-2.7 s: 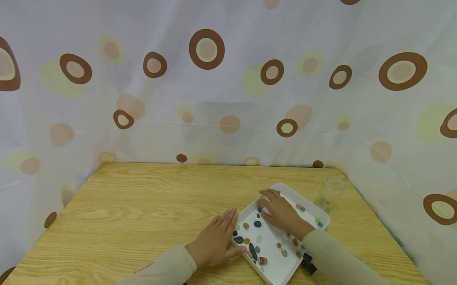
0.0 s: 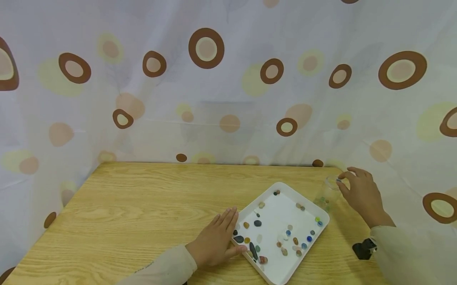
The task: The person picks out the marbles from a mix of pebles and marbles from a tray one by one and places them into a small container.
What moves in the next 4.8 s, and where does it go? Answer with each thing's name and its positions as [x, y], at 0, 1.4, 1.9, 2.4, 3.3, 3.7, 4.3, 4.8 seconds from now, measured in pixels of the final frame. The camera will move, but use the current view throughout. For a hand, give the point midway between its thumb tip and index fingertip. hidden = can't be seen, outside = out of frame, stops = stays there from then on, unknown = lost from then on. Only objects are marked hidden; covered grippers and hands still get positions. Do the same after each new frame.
blue-gray glass marble: [338, 180] [327, 201] [327, 201] [327, 201] [327, 201] [327, 201] hidden hidden
light blue glass marble: [288, 233] [288, 233] [288, 233] [288, 233] [288, 233] [289, 233] [302, 209] [328, 184]
right hand: [340, 180] [339, 181] [318, 190] [295, 225] [290, 232] [290, 231] [302, 208] [327, 182]

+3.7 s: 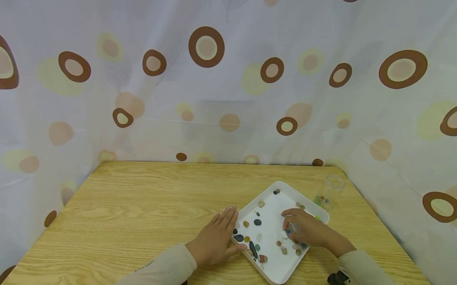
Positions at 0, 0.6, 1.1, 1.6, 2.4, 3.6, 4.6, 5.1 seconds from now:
light blue glass marble: [288, 232] [302, 208] [328, 183] [337, 180] hidden hidden hidden hidden
right hand: [290, 230] [302, 207] [327, 181] [336, 178] [336, 179] [306, 208] [305, 238] [305, 239]

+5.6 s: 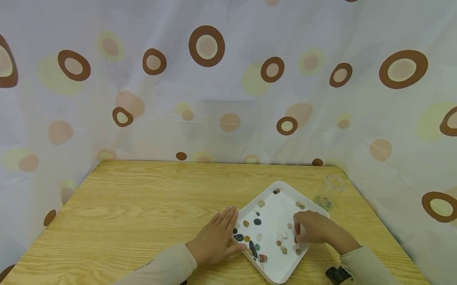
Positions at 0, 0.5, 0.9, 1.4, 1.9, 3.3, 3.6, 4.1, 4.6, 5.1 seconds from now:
teal glass marble: [296, 240] [309, 198] [339, 180] [339, 181] [326, 193] hidden hidden hidden hidden hidden
right hand: [300, 234] [311, 198] [339, 178] [340, 179] [338, 179] [310, 207] [307, 229] [308, 232] [309, 234] [308, 228]

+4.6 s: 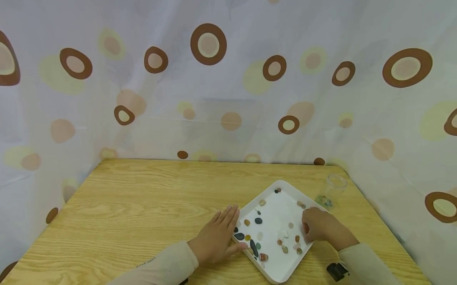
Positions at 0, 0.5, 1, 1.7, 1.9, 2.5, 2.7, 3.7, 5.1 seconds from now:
dark blue glass marble: hidden hidden [301, 205] [339, 179] [339, 179] [326, 201] [326, 201] hidden hidden
right hand: [310, 233] [309, 228] [306, 205] [340, 177] [340, 179] [339, 179] [339, 179] [319, 216] [324, 213]

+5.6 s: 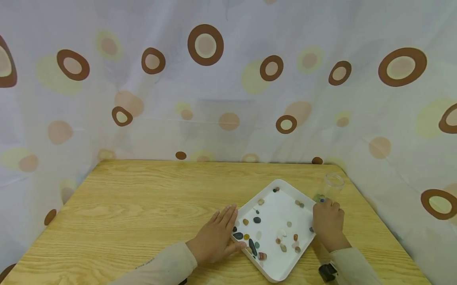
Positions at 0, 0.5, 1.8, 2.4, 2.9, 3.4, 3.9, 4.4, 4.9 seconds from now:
lime green glass marble: [317, 216] [317, 216] [317, 216] [317, 216] [317, 216] [317, 216] [313, 212] [310, 208] [307, 205]
right hand: [322, 211] [320, 212] [338, 177] [337, 177] [322, 192] [317, 213] [316, 212] [315, 211] [312, 206]

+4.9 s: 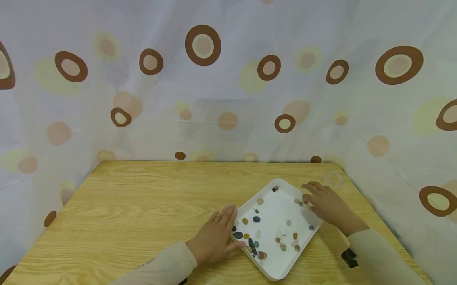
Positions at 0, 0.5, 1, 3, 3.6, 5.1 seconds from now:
lime green glass marble: [306, 203] [323, 174] [336, 175] hidden hidden hidden
right hand: [311, 204] [324, 174] [337, 175] [331, 175] [300, 195] [302, 200]

